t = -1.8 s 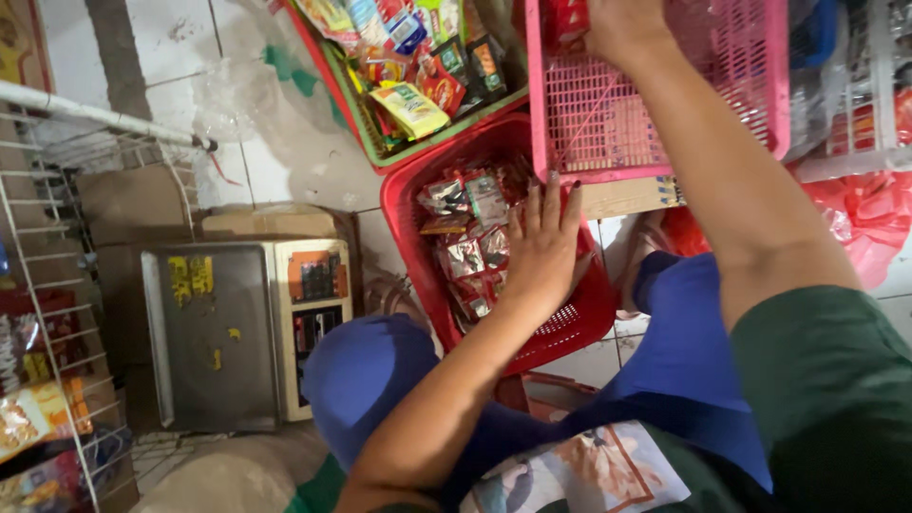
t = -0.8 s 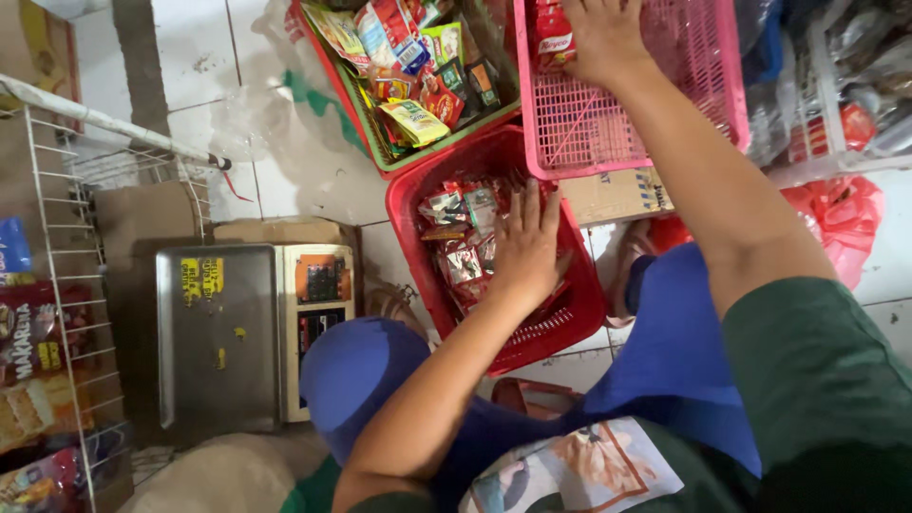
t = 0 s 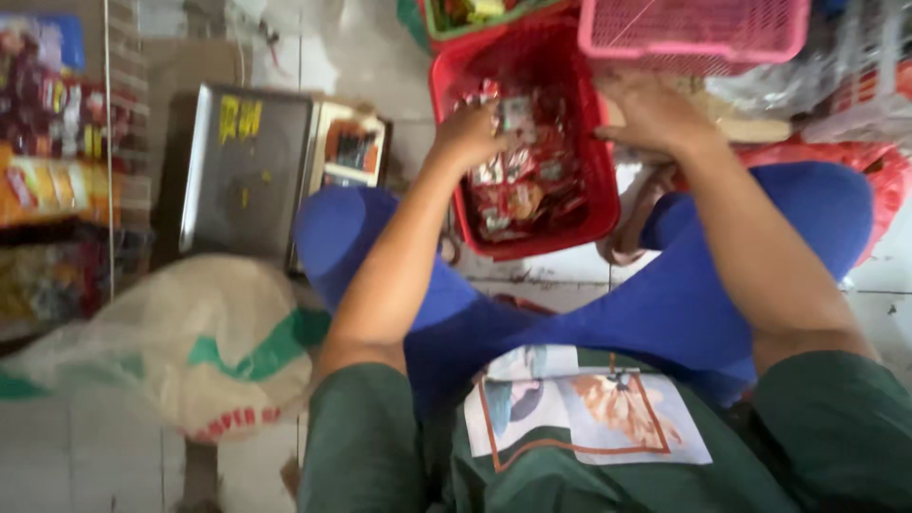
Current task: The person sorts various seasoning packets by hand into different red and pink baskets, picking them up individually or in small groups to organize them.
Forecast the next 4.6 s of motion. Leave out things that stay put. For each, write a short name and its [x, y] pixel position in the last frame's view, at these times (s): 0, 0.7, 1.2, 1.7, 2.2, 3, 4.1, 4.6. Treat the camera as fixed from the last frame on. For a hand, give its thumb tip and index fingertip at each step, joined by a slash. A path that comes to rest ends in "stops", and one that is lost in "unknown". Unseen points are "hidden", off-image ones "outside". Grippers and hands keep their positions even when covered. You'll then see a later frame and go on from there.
bunch of red Royco seasoning sachets: hidden [515, 214] [515, 205] [514, 205] [516, 206] [531, 85] [524, 56] [479, 16]
red Royco sachet: hidden hidden hidden hidden hidden [550, 51] outside outside
left hand: [518, 141]/[497, 100] [499, 223]/[495, 214] [493, 233]/[502, 217] [493, 235]/[497, 225] [495, 237]/[500, 227] [512, 49]/[478, 23] [513, 26]/[511, 6] [457, 3]/outside
right hand: [596, 137]/[595, 78] [552, 224]/[531, 186] [555, 230]/[522, 183] [548, 224]/[536, 178] [536, 212]/[531, 200] [565, 66]/[560, 39] outside [600, 14]/outside

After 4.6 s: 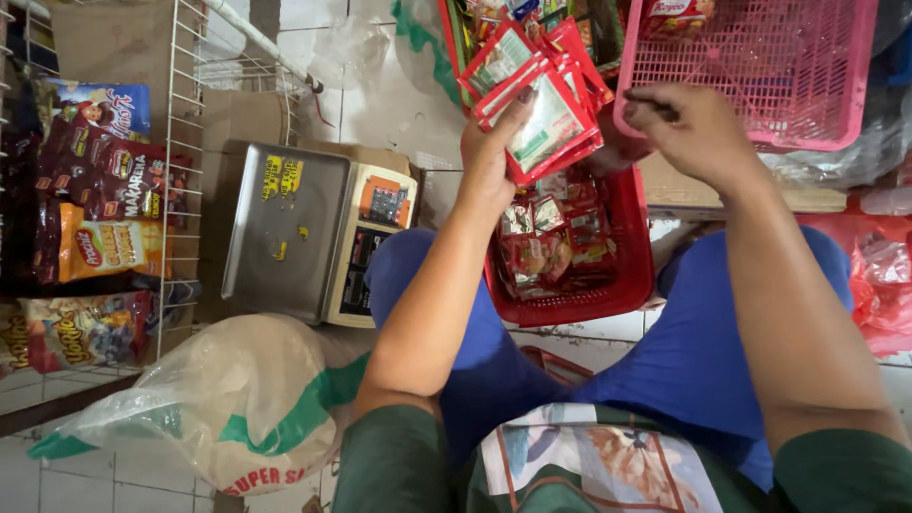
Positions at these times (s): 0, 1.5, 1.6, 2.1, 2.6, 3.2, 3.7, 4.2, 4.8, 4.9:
bunch of red Royco seasoning sachets: [539, 111] [589, 124] [599, 110] [611, 116] [550, 91] stops
red Royco sachet: hidden hidden hidden [617, 113] [600, 96] [678, 52] hidden hidden hidden hidden
red Royco sachet: hidden hidden hidden hidden hidden [576, 96] [613, 98] [616, 88] [720, 56] [730, 53]
left hand: [520, 103]/[518, 83] [571, 99]/[545, 65] [602, 123]/[556, 59] [582, 150]/[607, 75] [552, 117]/[562, 99] [546, 115]/[557, 96] [553, 120]/[559, 104] [556, 115]/[562, 93] [545, 108]/[527, 78] [551, 112]/[542, 89]
right hand: [649, 109]/[640, 88] [577, 144]/[601, 83] [588, 133]/[615, 75] [648, 73]/[615, 78] [617, 100]/[640, 67] [691, 75]/[716, 59] [645, 126]/[616, 120] [615, 117]/[619, 91] [729, 63]/[738, 29] [752, 45]/[761, 23]

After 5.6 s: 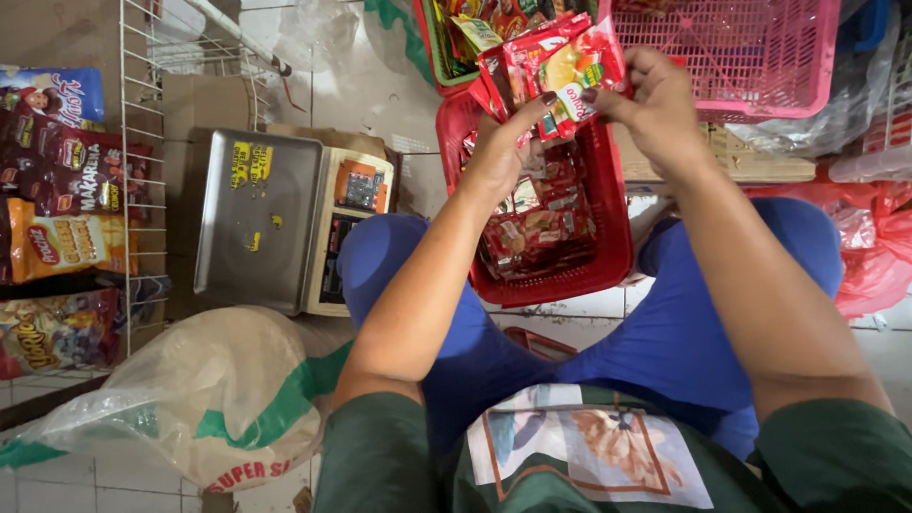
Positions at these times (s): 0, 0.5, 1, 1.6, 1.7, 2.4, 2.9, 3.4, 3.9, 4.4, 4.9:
bunch of red Royco seasoning sachets: [542, 78] [539, 76] [518, 69] [508, 66] [505, 64] [522, 70] [519, 64] [520, 68] [522, 71] [507, 64] [532, 71]
red Royco sachet: [579, 77] [661, 37] hidden hidden hidden hidden hidden hidden hidden hidden hidden
red Royco sachet: hidden [573, 81] [611, 76] [635, 95] [637, 79] [615, 91] [590, 99] [621, 70] [651, 55] [593, 124] hidden
red Royco sachet: hidden hidden [529, 61] [498, 61] [490, 60] [514, 66] [509, 65] [530, 77] [534, 80] [528, 71] [592, 78]
left hand: [541, 105]/[552, 88] [539, 103]/[541, 89] [524, 97]/[530, 77] [524, 95]/[520, 82] [521, 92]/[514, 77] [542, 100]/[531, 73] [537, 98]/[533, 78] [528, 96]/[529, 81] [525, 96]/[523, 79] [509, 88]/[505, 68] [535, 102]/[527, 77]
right hand: [588, 96]/[598, 70] [664, 42]/[677, 21] [634, 80]/[640, 65] [650, 93]/[631, 82] [662, 80]/[652, 67] [620, 73]/[619, 52] [606, 79]/[606, 76] [628, 74]/[622, 49] [648, 63]/[648, 31] [614, 100]/[616, 66] [602, 84]/[606, 71]

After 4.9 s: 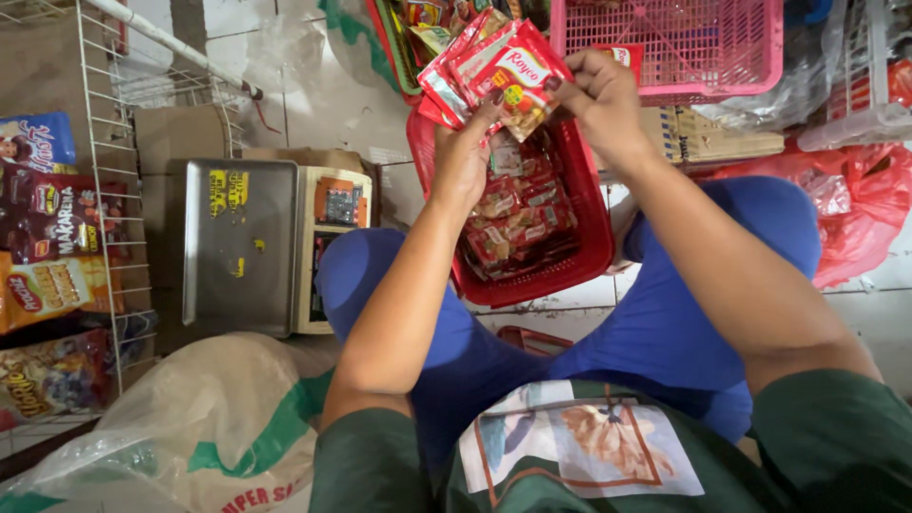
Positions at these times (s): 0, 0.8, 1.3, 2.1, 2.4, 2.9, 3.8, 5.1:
bunch of red Royco seasoning sachets: [484, 74] [492, 75] [498, 79] [494, 88] [491, 88] [498, 87] [510, 89] [491, 89]
red Royco sachet: [519, 80] [625, 13] [592, 57] [546, 67] [546, 67] [546, 67] [546, 67] hidden
red Royco sachet: hidden [517, 74] [522, 81] [614, 28] [582, 51] [634, 29] outside hidden
red Royco sachet: hidden hidden hidden [519, 83] [518, 85] [523, 83] [534, 85] [602, 7]
left hand: [491, 104]/[481, 81] [496, 105]/[494, 85] [504, 108]/[499, 87] [495, 108]/[491, 86] [498, 110]/[495, 89] [497, 106]/[496, 87] [511, 112]/[508, 96] [487, 101]/[502, 85]
right hand: [553, 80]/[555, 68] [674, 1]/outside [637, 35]/[665, 1] [617, 45]/[625, 27] [595, 72]/[596, 69] [662, 41]/[648, 11] [556, 102]/[560, 70] [625, 13]/outside

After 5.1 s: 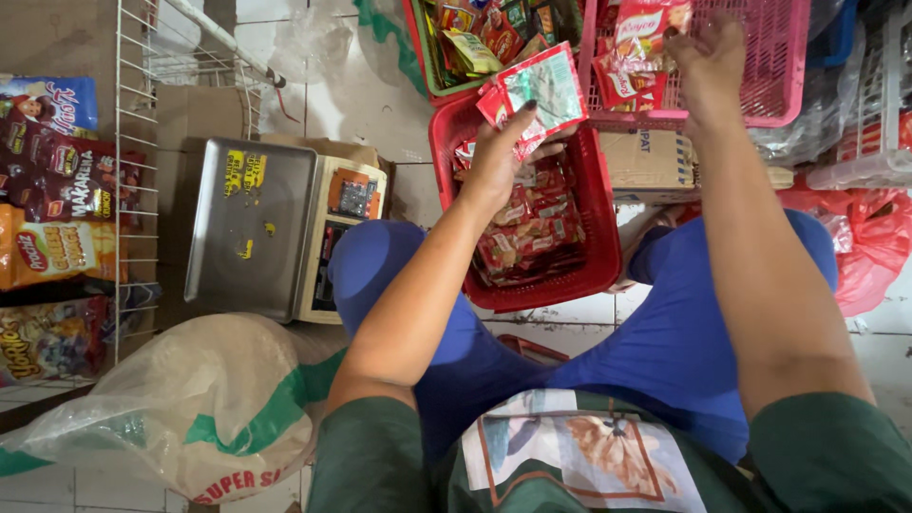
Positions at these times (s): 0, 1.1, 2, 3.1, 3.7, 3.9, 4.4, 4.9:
bunch of red Royco seasoning sachets: [533, 100] [529, 95] [532, 102] [571, 101] [664, 44] [663, 50] [650, 58] [649, 67]
red Royco sachet: [544, 94] [578, 86] [630, 13] hidden hidden hidden hidden hidden
left hand: [529, 110]/[543, 96] [536, 121]/[541, 99] [532, 114]/[536, 101] [560, 130]/[568, 123] [588, 143]/[593, 131] [596, 146]/[592, 119] [608, 155]/[598, 106] [604, 163]/[596, 115]
right hand: [671, 39]/[688, 11] [627, 97]/[613, 53] [593, 114]/[588, 97] [590, 108]/[587, 101] [690, 36]/[686, 23] [693, 42]/[686, 31] [663, 56]/[680, 68] [650, 72]/[662, 62]

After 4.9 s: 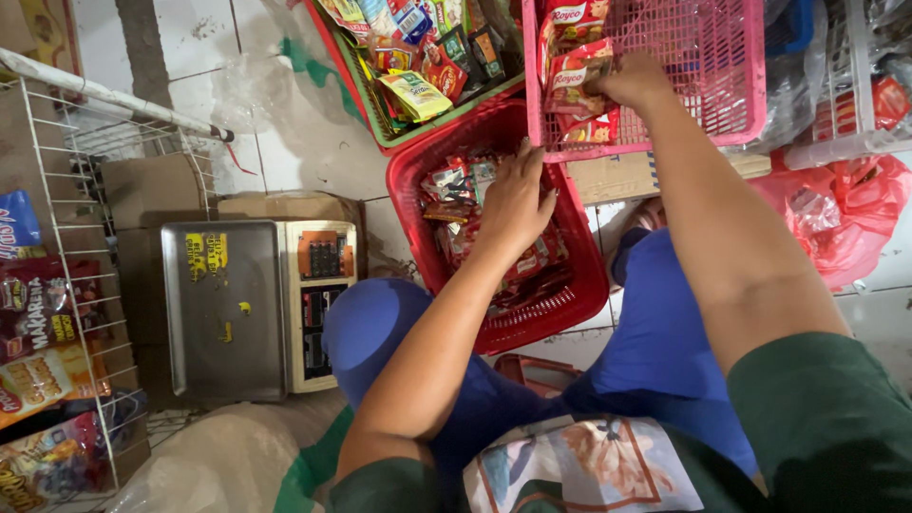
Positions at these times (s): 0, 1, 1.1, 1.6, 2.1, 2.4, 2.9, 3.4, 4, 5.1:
bunch of red Royco seasoning sachets: [581, 83] [581, 102] [580, 102] [579, 103] [576, 101] [585, 59] [494, 135] [476, 137] [470, 118] [474, 125]
red Royco sachet: hidden hidden hidden hidden hidden hidden hidden hidden [450, 97] [549, 89]
left hand: [552, 195]/[535, 148] [550, 197]/[535, 151] [550, 197]/[535, 151] [549, 199]/[533, 152] [547, 197]/[532, 149] [548, 163]/[518, 121] [471, 132]/[464, 113] [455, 138]/[446, 121] [450, 120]/[444, 105] [445, 124]/[446, 105]
right hand: [582, 88]/[594, 75] [588, 116]/[609, 93] [585, 118]/[611, 96] [576, 121]/[611, 99] [576, 112]/[576, 93] [588, 67]/[592, 38] [515, 119]/[502, 104] [519, 59]/[524, 60] [509, 114]/[499, 86] [553, 82]/[560, 61]

